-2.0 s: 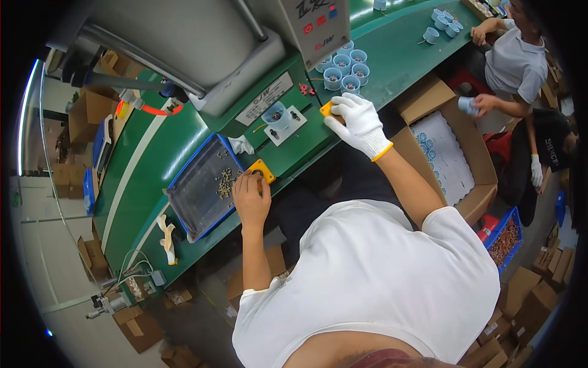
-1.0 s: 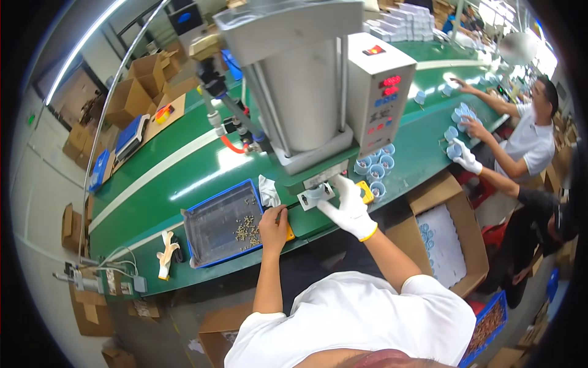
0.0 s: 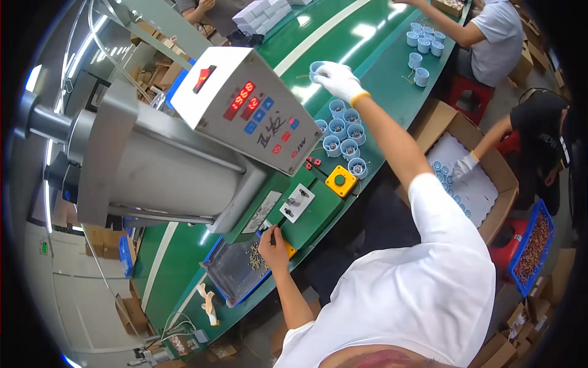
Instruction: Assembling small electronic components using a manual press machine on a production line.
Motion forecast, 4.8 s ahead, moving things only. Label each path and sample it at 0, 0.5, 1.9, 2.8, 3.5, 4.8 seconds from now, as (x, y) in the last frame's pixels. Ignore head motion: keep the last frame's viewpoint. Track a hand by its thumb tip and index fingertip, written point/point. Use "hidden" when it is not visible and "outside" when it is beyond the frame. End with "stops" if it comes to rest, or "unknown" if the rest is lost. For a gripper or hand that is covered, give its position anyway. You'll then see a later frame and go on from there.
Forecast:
light blue plastic cup housing: (319, 72) (350, 58) stops
light blue plastic cup housing: (337, 108) (337, 108) (283, 211) (288, 206) stops
left hand: (276, 228)/(275, 225) (276, 229)/(274, 227) (282, 227)/(280, 224) (277, 240)/(276, 238) (280, 228)/(281, 235) (288, 192)/(281, 186)
right hand: (316, 81)/(320, 78) (330, 108)/(337, 100) (284, 210)/(284, 192) (330, 197)/(330, 185) (386, 200)/(376, 112) (346, 186)/(343, 175)

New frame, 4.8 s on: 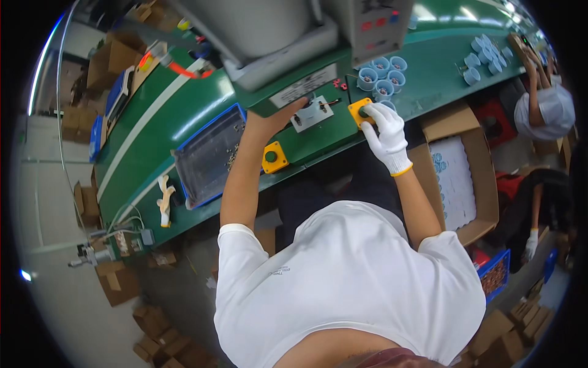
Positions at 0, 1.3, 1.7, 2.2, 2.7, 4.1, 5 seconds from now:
light blue plastic cup housing: (309, 110) (309, 110) (309, 110) (309, 110) (309, 110) (368, 26) hidden
light blue plastic cup housing: (398, 64) (398, 64) (398, 64) (398, 64) (398, 64) hidden (322, 108)
left hand: (305, 99)/(299, 91) (275, 152)/(272, 147) (270, 159)/(267, 154) (248, 152)/(242, 144) (249, 154)/(247, 151) stops
right hand: (368, 121)/(370, 109) (400, 94)/(396, 61) (359, 121)/(364, 119) (346, 131)/(348, 112) (338, 126)/(339, 115) (364, 32)/(363, 30) (320, 118)/(332, 93)

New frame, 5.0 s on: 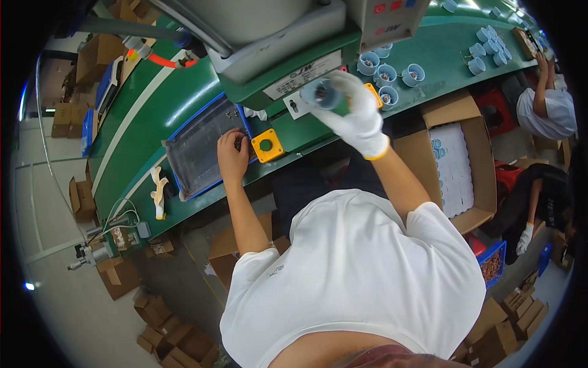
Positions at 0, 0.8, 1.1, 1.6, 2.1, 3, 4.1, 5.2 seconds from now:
light blue plastic cup housing: (321, 94) (307, 92) stops
left hand: (245, 139)/(242, 137) (245, 139)/(242, 137) (245, 138)/(242, 137) (264, 139)/(261, 137) (271, 141)/(268, 139) (270, 145)/(268, 142) (278, 102)/(274, 96) (275, 141)/(267, 136)
right hand: (319, 105)/(332, 79) (297, 103)/(304, 82) (297, 100)/(304, 81) (299, 99)/(310, 77) (303, 99)/(308, 84) (356, 102)/(359, 92) (353, 105)/(354, 94) (367, 107)/(367, 100)

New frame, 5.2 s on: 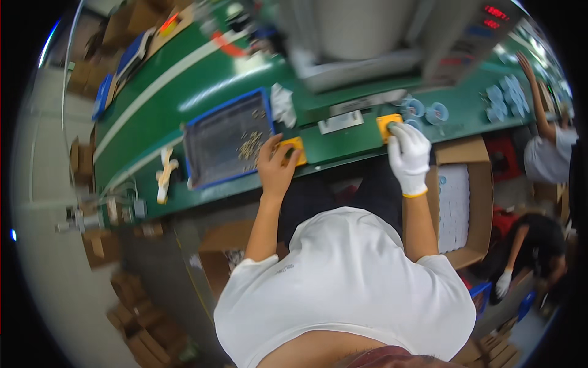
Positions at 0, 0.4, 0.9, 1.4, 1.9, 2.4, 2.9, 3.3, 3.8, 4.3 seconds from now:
light blue plastic cup housing: (340, 120) (340, 120) (340, 120) (340, 120) (340, 120) (431, 59) (457, 55) (475, 54) (495, 53) (495, 53)
light blue plastic cup housing: (436, 113) (436, 113) (436, 113) (436, 113) (436, 113) (436, 113) (436, 113) (410, 113) (342, 110) (341, 111)
left hand: (298, 149)/(291, 142) (297, 152)/(293, 151) (244, 133)/(241, 131) (244, 127)/(242, 126) (300, 121)/(299, 117) (294, 123)/(292, 121) (295, 122)/(293, 121) (299, 121)/(296, 118) stops
right hand: (393, 136)/(395, 129) (389, 129)/(390, 126) (390, 139)/(391, 132) (389, 143)/(391, 138) (370, 130)/(384, 102) (406, 52)/(411, 54) (428, 74)/(427, 69) (407, 121)/(418, 111) (338, 117)/(348, 95) (340, 113)/(349, 95)

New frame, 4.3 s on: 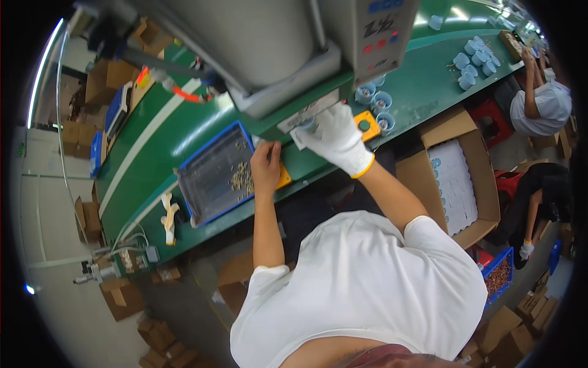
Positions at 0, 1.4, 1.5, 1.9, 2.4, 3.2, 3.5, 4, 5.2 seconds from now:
left hand: (278, 144)/(277, 144) (280, 153)/(277, 156) (284, 154)/(280, 154) (287, 156)/(283, 154) (287, 129)/(280, 124) (297, 121)/(291, 115) (271, 170)/(267, 165) (250, 170)/(245, 164) (249, 169)/(247, 168)
right hand: (306, 128)/(308, 110) (334, 135)/(334, 127) (335, 134)/(336, 128) (336, 136)/(337, 130) (334, 139)/(337, 134) (336, 141)/(339, 134) (358, 135)/(361, 131) (345, 140)/(349, 133) (296, 133)/(303, 111)

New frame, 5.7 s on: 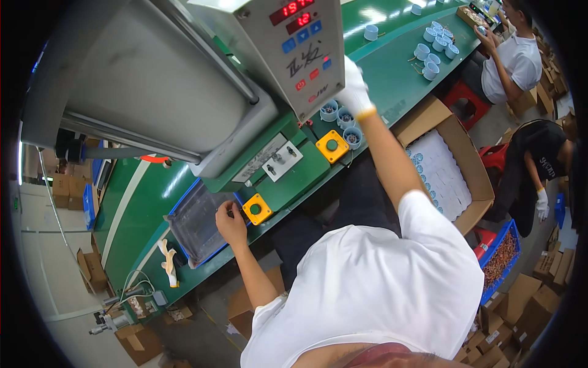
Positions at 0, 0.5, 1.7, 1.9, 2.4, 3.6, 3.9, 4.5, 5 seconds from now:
light blue plastic cup housing: (354, 89) (364, 90) (284, 159) (282, 158) stops
left hand: (234, 204)/(231, 202) (240, 204)/(238, 202) (232, 202)/(231, 200) (231, 202)/(230, 201) (265, 214)/(262, 211) (280, 197)/(275, 196) (261, 173)/(256, 170) (268, 148)/(262, 140) (268, 152)/(262, 149)
right hand: (324, 68)/(326, 70) (343, 84)/(341, 71) (272, 167)/(276, 152) (271, 166)/(276, 150) (313, 150)/(309, 139) (328, 157)/(326, 143) (329, 154)/(327, 145) (331, 153)/(329, 146) (328, 159)/(325, 151)

